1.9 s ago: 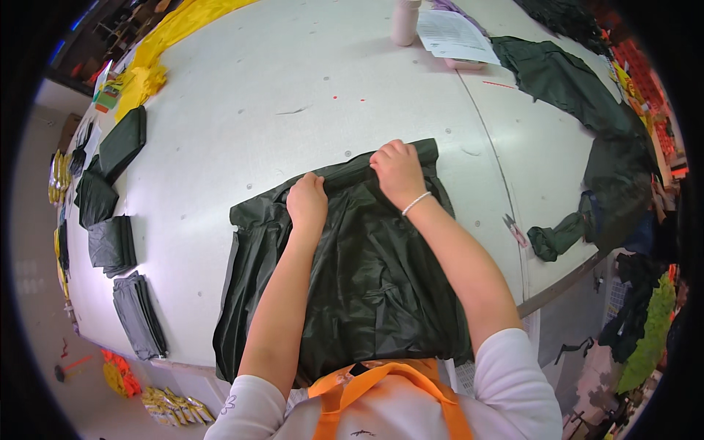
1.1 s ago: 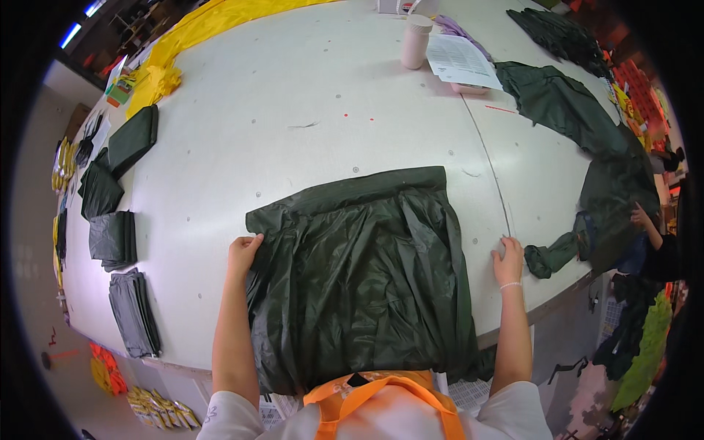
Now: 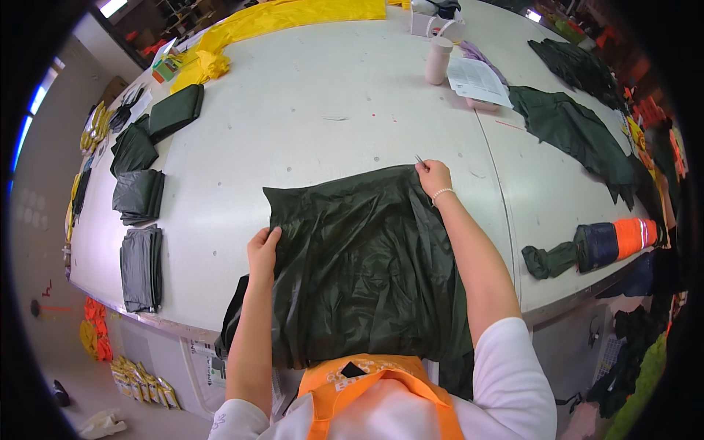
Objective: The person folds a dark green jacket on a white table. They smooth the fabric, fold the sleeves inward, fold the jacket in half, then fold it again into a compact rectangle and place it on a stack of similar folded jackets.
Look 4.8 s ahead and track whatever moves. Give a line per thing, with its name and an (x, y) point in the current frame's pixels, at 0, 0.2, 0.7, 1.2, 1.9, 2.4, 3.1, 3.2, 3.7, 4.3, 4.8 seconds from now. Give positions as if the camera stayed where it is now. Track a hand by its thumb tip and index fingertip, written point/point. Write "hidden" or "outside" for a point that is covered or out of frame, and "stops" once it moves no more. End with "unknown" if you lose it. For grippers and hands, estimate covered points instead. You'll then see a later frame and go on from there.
dark green jacket: (352, 269) (354, 269) (363, 261) (371, 253) (367, 257) (370, 272) (345, 313) (340, 315) (340, 313) (332, 322) (329, 321)
small pink thread snips: (421, 163) (407, 161) (437, 158) (415, 164) hidden hidden hidden hidden (305, 285) (297, 308) (285, 303)
left hand: (278, 230)/(282, 231) (277, 231)/(281, 232) (278, 217)/(259, 207) (377, 201)/(367, 172) (269, 235)/(264, 252) (307, 243)/(294, 246) (318, 290)/(298, 278) (322, 293)/(303, 280) (305, 280)/(306, 270) (309, 282)/(311, 272) (304, 278)/(306, 266)
right hand: (416, 164)/(421, 167) (405, 169)/(409, 169) (432, 163)/(436, 167) (416, 175)/(421, 177) (417, 173)/(421, 174) (367, 223)/(370, 207) (342, 256)/(344, 258) (325, 262)/(332, 265) (321, 258)/(321, 255) (317, 268)/(320, 267) (319, 275)/(323, 263)

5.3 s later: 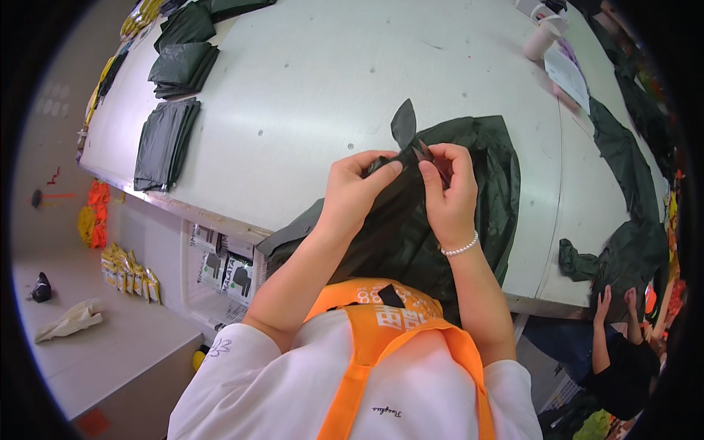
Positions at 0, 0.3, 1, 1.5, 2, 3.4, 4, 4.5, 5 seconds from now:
dark green jacket: (405, 222) (420, 227) (416, 228) (411, 229) (416, 232) (489, 188) (431, 189) (461, 287) (418, 387)
small pink thread snips: (433, 163) (432, 165) (433, 168) (420, 164) (420, 164) (567, 157) (558, 222) stops
left hand: (395, 169)/(397, 163) (404, 172)/(402, 162) (403, 168)/(397, 161) (406, 171)/(402, 165) (403, 173)/(400, 166) (537, 117)/(525, 113) (464, 190)/(451, 184) (486, 341)/(481, 344) outside/(392, 422)
right hand: (419, 162)/(433, 149) (417, 170)/(421, 158) (430, 177)/(439, 165) (424, 173)/(432, 163) (424, 174)/(432, 166) (539, 155)/(537, 139) (513, 198)/(519, 191) (492, 242)/(510, 215) (490, 395)/(492, 394)

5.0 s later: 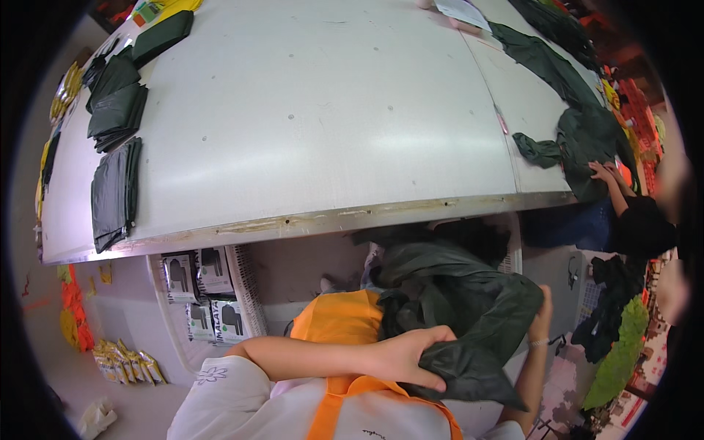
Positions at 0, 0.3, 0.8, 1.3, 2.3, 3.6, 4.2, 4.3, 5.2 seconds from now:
dark green jacket: (456, 313) (468, 349) (348, 68) (328, 118) (315, 119) (348, 116) (351, 115) (355, 114) (308, 111)
small pink thread snips: (500, 120) (500, 120) (500, 120) (500, 120) (505, 129) (404, 136) (421, 171) (418, 170) hidden
left hand: (440, 392)/(454, 353) (398, 396)/(393, 369) unknown
right hand: (531, 295)/(532, 293) (565, 348)/(574, 329) unknown

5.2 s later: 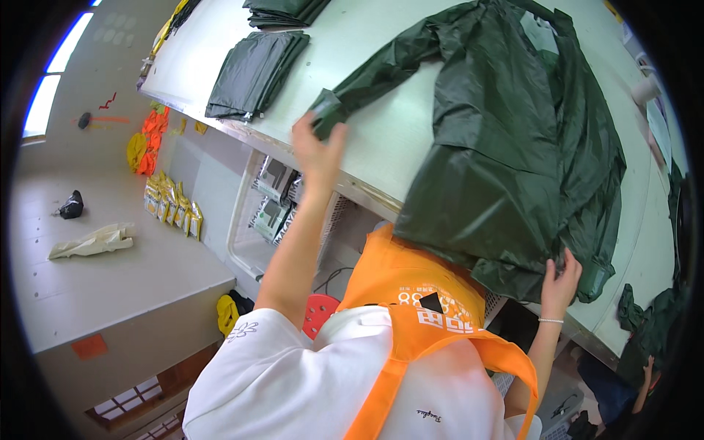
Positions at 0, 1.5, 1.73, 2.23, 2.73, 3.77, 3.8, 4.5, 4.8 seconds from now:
dark green jacket: (517, 148) (466, 86) (446, 78) (424, 75) (425, 82) (411, 72) (411, 73) (415, 80) (418, 82)
small pink thread snips: hidden hidden (350, 113) (314, 115) (298, 112) (287, 107) (287, 107) (290, 114) (287, 92)
left hand: (343, 126)/(314, 115) (345, 109)/(341, 100) (328, 103)/(320, 94) (336, 124)/(328, 109) (340, 130)/(331, 115) (335, 141)/(319, 123) stops
right hand: (553, 262)/(567, 249) (398, 129)/(406, 123) (414, 138)/(415, 134) (363, 153)/(389, 145) (348, 146)/(365, 141) (339, 138)/(354, 134) (340, 138)/(355, 134) (340, 141)/(355, 139) (362, 126)/(374, 122)

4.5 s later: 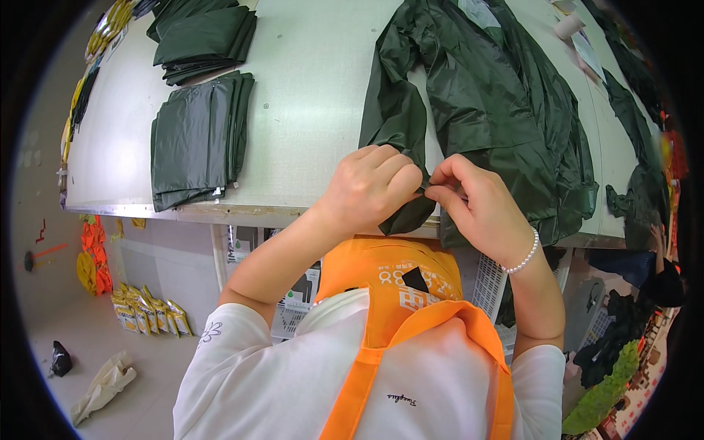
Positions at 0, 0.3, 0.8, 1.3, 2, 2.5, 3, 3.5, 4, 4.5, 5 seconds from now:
dark green jacket: (495, 115) (495, 116) (488, 119) (518, 135) (548, 133) (556, 137) (562, 139) (549, 137) (553, 137) (560, 140) (562, 144)
small pink thread snips: (459, 192) (456, 166) hidden hidden (605, 202) (609, 209) (615, 212) (611, 205) (613, 202) (619, 206) (610, 218)
left hand: (412, 196)/(400, 182) (404, 194)/(398, 180) (331, 230)/(334, 198) (509, 220)/(514, 188) (601, 193)/(599, 186) (604, 197)/(605, 189) (603, 202)/(609, 197) (595, 202)/(599, 196) (599, 198)/(606, 194) (603, 201)/(612, 198) (594, 204)/(591, 174)
right hand: (431, 192)/(443, 184) (449, 170)/(454, 161) (530, 189)/(524, 185) (565, 217)/(564, 218) (598, 199)/(597, 197) (602, 203)/(603, 200) (607, 207)/(609, 204) (607, 193)/(605, 194) (611, 206)/(610, 201) (615, 205)/(617, 202) (599, 217)/(603, 212)

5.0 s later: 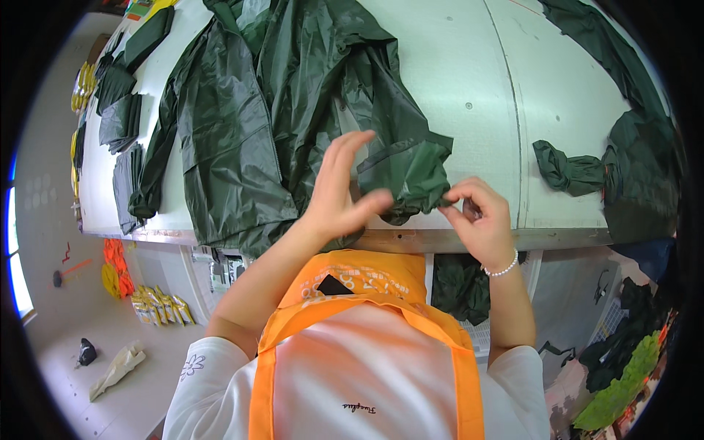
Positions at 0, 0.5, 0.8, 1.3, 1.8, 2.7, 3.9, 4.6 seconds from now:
dark green jacket: (286, 121) (286, 124) (277, 130) (272, 133) (280, 114) (278, 130) (216, 164) (264, 157)
small pink thread snips: (471, 209) (449, 168) (447, 170) (446, 188) (533, 201) hidden (488, 125) (488, 125)
left hand: (389, 192)/(370, 137) (375, 167)/(379, 161) (390, 143)/(393, 131) (362, 129)/(347, 125) (344, 154)/(334, 151) (308, 230)/(304, 226) (136, 222)/(143, 210) (207, 216)/(213, 217)
right hand: (444, 208)/(452, 199) (425, 198)/(423, 149) (422, 175)/(426, 154) (400, 191)/(414, 184) (515, 169)/(527, 187) (511, 207)/(513, 193) (269, 204)/(268, 183) (405, 174)/(445, 159)

